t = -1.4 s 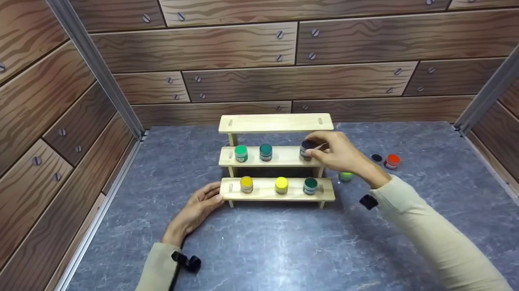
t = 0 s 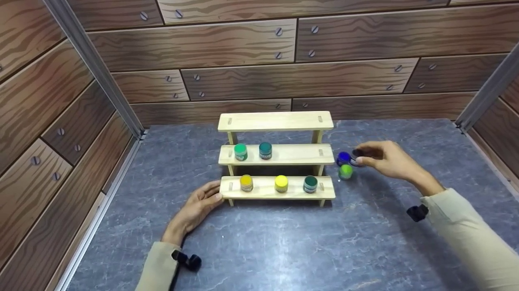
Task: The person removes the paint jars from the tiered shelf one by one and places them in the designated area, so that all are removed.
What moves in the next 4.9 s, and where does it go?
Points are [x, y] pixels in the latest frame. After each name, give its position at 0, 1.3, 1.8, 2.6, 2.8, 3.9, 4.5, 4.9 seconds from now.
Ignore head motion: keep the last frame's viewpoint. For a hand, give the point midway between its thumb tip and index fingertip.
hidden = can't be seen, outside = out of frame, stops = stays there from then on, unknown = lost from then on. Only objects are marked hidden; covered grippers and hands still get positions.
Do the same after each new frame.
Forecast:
black paint jar: [357, 157] [363, 173] stops
teal paint jar: [265, 150] [265, 150] [265, 150] [265, 150] [265, 150] [267, 148] [289, 144] [301, 141]
right hand: [359, 159] [366, 174] [363, 155] [307, 149] [291, 149] [272, 152] [293, 147] [305, 145]

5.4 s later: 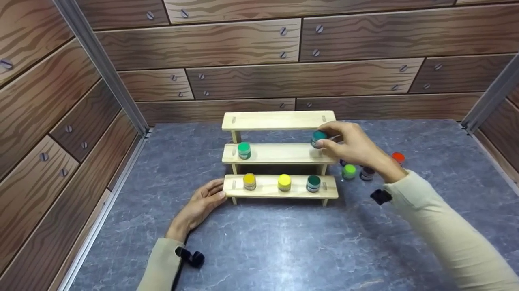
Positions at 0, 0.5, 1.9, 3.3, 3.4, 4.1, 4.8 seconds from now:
teal paint jar: [319, 139] [335, 143] [381, 160] [382, 172] stops
right hand: [321, 143] [338, 146] [384, 161] [387, 168] [388, 165] [341, 149] [273, 147]

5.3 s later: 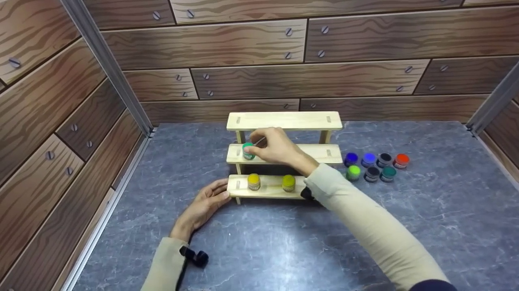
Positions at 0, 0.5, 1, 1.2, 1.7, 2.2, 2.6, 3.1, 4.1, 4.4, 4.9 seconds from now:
emerald green paint jar: [248, 150] [248, 150] [260, 147] [271, 147] [299, 144] [330, 144] [356, 144] [386, 155] [405, 171] stops
right hand: [255, 150] [251, 154] [264, 151] [274, 151] [302, 147] [334, 146] [358, 147] [388, 155] [406, 171] stops

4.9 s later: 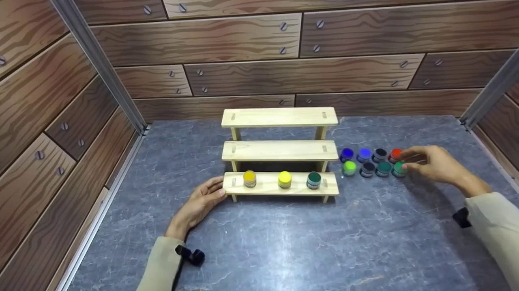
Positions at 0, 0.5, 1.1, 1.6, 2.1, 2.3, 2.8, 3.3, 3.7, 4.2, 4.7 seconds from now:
dark green paint jar: [314, 180] [314, 180] [314, 180] [314, 180] [314, 180] [314, 180] [319, 179] [335, 177] [345, 174] [358, 176] [359, 182]
right hand: [401, 165] [382, 159] [343, 176] [323, 183] [317, 182] [317, 182] [323, 181] [337, 178] [347, 175] [359, 177] [362, 182]

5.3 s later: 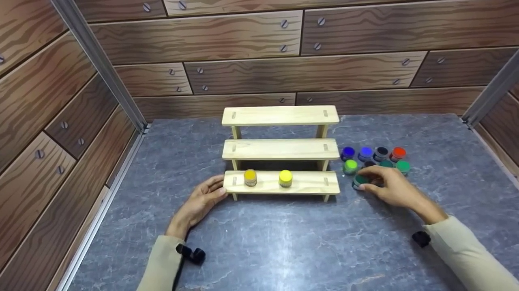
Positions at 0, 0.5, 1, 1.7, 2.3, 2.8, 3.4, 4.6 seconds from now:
bright yellow paint jar: [285, 179] [285, 179] [285, 179] [285, 179] [285, 178] [288, 178] [307, 173] [361, 166]
right hand: [362, 183] [361, 174] [341, 174] [307, 177] [290, 182] [292, 182] [311, 178] [363, 169]

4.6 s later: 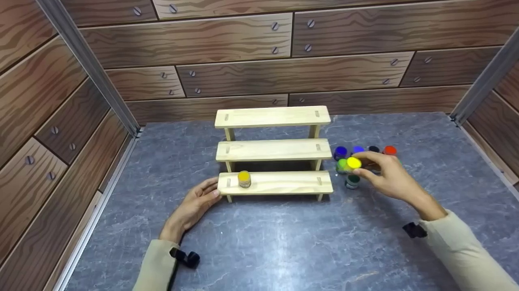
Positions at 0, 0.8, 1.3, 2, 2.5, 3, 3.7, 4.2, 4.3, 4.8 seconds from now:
bright yellow paint jar: [353, 165] [371, 174] [371, 179] stops
right hand: [356, 167] [373, 176] [375, 181] [376, 180] [369, 171] [333, 172] [283, 174] [258, 181] [255, 182] [250, 182]

